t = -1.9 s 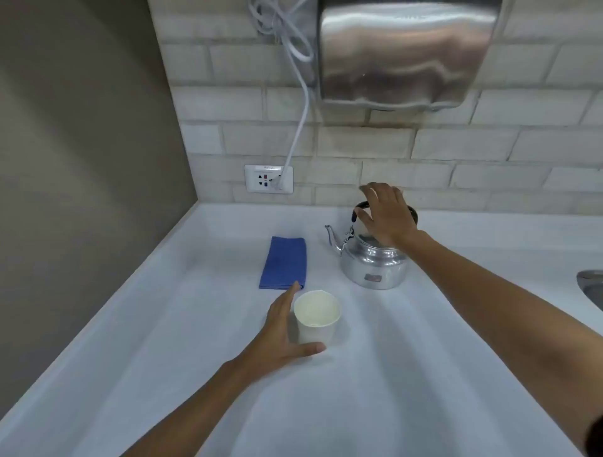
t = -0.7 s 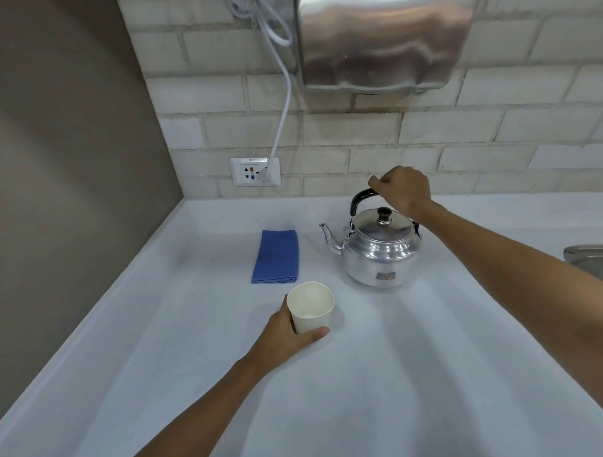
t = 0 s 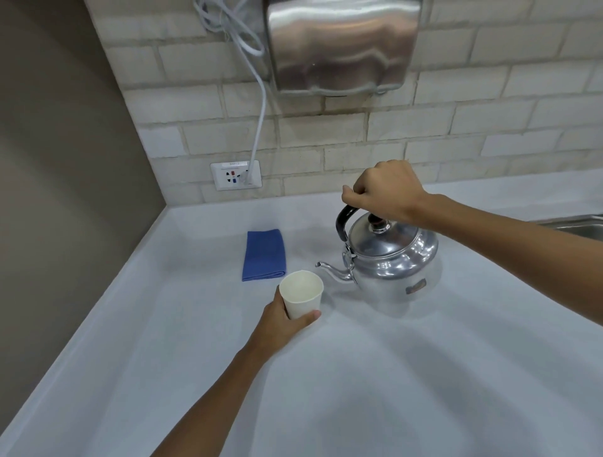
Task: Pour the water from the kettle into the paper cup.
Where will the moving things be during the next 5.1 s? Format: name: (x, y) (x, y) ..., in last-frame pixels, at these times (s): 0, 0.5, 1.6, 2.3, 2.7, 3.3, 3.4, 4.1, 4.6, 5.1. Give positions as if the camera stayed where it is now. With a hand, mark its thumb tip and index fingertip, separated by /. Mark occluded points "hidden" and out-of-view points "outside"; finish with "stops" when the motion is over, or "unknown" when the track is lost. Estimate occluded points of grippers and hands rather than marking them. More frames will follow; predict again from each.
silver kettle with black handle: (393, 263) (387, 262) (388, 255) (391, 252) (394, 251) (392, 251) (394, 251) (397, 250) stops
right hand: (347, 186)/(379, 197) (329, 195)/(360, 202) (319, 195)/(353, 196) (322, 193)/(355, 193) (323, 191)/(356, 192) stops

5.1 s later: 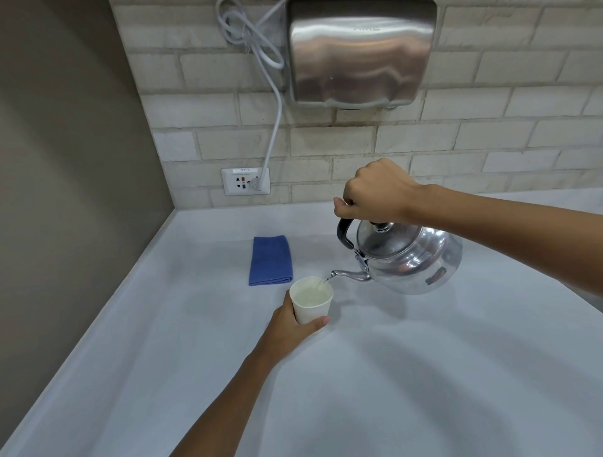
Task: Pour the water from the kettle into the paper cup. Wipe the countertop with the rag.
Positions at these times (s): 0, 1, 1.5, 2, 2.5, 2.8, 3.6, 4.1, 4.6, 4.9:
silver kettle with black handle: (409, 256) (393, 267) (358, 248) (350, 247) stops
folded blue rag: (270, 260) (270, 260) (270, 260) (270, 260) (270, 260) (270, 260) (276, 258) (271, 262) (279, 296) (278, 283)
left hand: (331, 318)/(306, 286) (331, 318)/(309, 289) (331, 319)/(310, 289) (331, 319)/(308, 290) (331, 318)/(308, 290) (331, 321)/(310, 290) (283, 257)/(275, 245) (285, 257)/(274, 243) (285, 300)/(293, 274) (284, 283)/(286, 261)
right hand: (338, 195)/(373, 196) (362, 188)/(389, 199) (354, 183)/(371, 193) (343, 186)/(358, 195) (343, 188)/(356, 197) (342, 184)/(350, 197) (339, 303)/(342, 281) stops

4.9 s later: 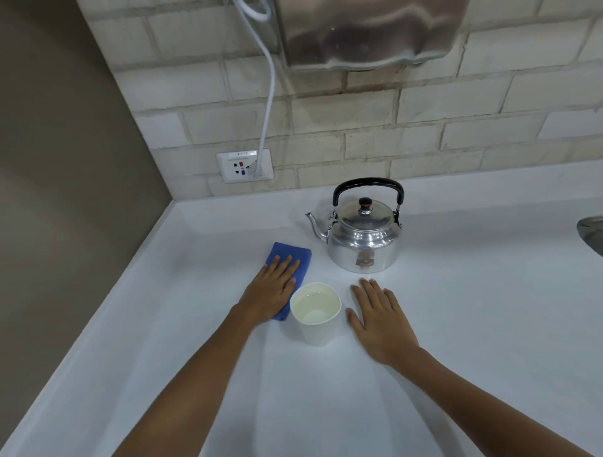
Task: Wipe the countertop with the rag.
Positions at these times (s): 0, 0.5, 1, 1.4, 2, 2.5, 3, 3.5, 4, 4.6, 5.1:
folded blue rag: (285, 280) (243, 309) (218, 375) (252, 429) (282, 452) (302, 440) (341, 431) (346, 435) (381, 386) (384, 349) (351, 309)
left hand: (291, 281)/(293, 256) (253, 305)/(249, 280) (233, 369)/(223, 332) (278, 425)/(264, 377) (307, 456)/(302, 417) (329, 440)/(326, 427) (275, 372)/(264, 336) (258, 361)/(242, 331) (259, 371)/(244, 332) (259, 372)/(246, 331) (260, 361)/(244, 329)
right hand: (350, 308)/(355, 282) (349, 310)/(355, 284) (351, 309)/(355, 284) (351, 310)/(355, 285) (352, 310)/(356, 285) (350, 310)/(356, 284) (377, 342)/(362, 328) (316, 434)/(334, 388) (353, 376)/(368, 333) (363, 342)/(360, 307) (332, 305)/(319, 280)

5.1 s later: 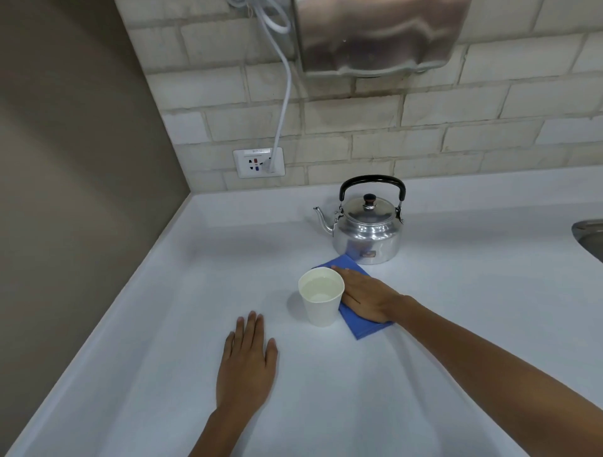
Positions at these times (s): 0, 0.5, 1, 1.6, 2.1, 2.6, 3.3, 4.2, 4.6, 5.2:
folded blue rag: (353, 296) (409, 296) (409, 303) (422, 346) (377, 406) (362, 404) (344, 402) (261, 362) (271, 287) (281, 251)
left hand: (269, 337)/(255, 308) (269, 337)/(255, 309) (269, 337)/(254, 308) (268, 338)/(254, 311) (267, 338)/(253, 310) (268, 337)/(252, 310) (391, 439)/(360, 393) (280, 346)/(278, 314) (287, 275)/(284, 254) (294, 242)/(292, 227)
right hand: (335, 291)/(325, 268) (393, 288)/(393, 263) (393, 297)/(395, 271) (403, 336)/(406, 301) (355, 408)/(356, 378) (329, 405)/(342, 360) (374, 315)/(381, 290) stops

